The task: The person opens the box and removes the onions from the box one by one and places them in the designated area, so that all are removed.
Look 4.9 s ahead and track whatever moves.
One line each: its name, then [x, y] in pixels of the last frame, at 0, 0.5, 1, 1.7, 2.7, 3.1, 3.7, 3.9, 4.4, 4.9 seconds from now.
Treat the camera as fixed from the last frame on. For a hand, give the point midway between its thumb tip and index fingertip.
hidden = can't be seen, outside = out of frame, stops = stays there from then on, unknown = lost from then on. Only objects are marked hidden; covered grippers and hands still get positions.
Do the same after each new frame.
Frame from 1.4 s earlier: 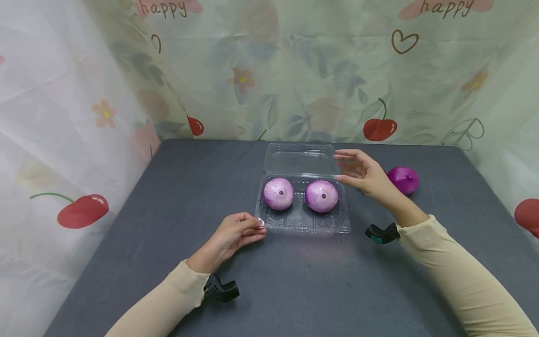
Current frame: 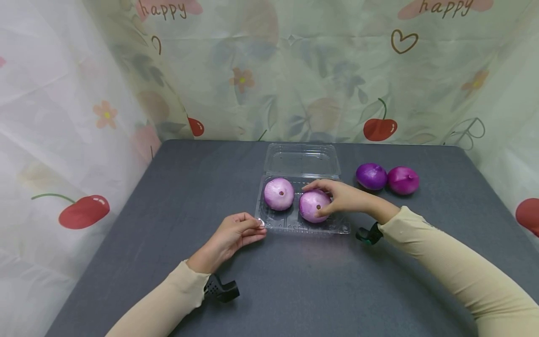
purple onion with pale underside: [315, 206] [315, 211] [316, 209] [324, 183] [373, 169] [381, 180] [384, 191] stops
right hand: [308, 201] [309, 209] [308, 208] [319, 181] [367, 165] [375, 175] [379, 180] [383, 176] [380, 179] [375, 186]

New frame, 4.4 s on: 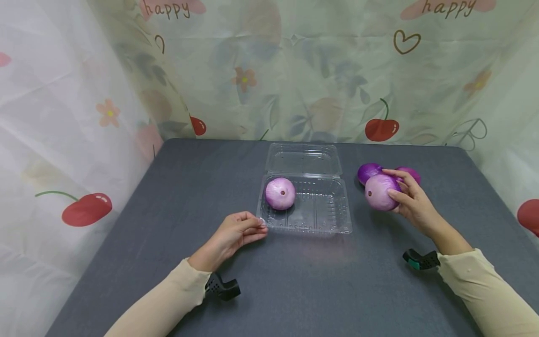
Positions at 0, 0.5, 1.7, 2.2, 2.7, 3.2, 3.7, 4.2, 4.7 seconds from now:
purple onion with pale underside: [383, 192] [385, 192] [378, 200] stops
right hand: [382, 179] [376, 186] [368, 198] [367, 201] [367, 201] [367, 201] [366, 202] [365, 203] [371, 197]

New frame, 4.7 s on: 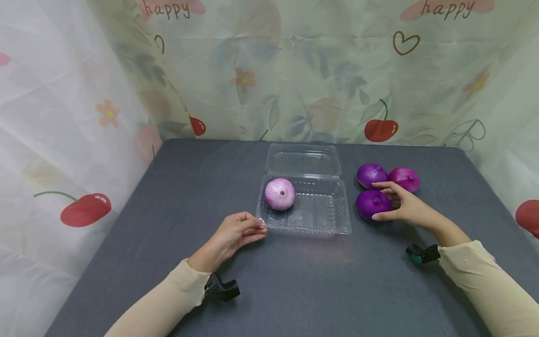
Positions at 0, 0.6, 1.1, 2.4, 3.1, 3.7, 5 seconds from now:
purple onion with pale underside: [280, 194] [280, 194] [280, 194] [280, 194] [280, 208] [282, 193] [380, 162]
right hand: [370, 198] [375, 172] [346, 149] [275, 183] [275, 205] [278, 192] [371, 159]

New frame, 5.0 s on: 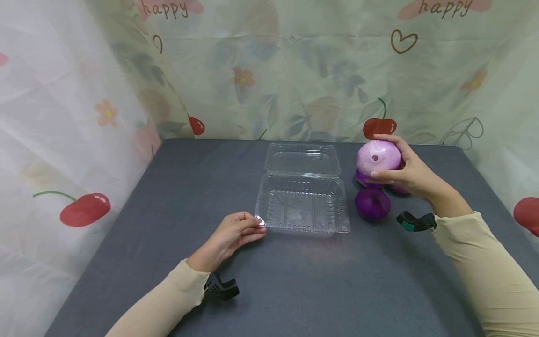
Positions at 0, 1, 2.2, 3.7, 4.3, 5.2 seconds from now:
purple onion with pale underside: [378, 161] [416, 180] [426, 192] [411, 207] stops
right hand: [370, 158] [417, 171] [423, 184] [402, 200] stops

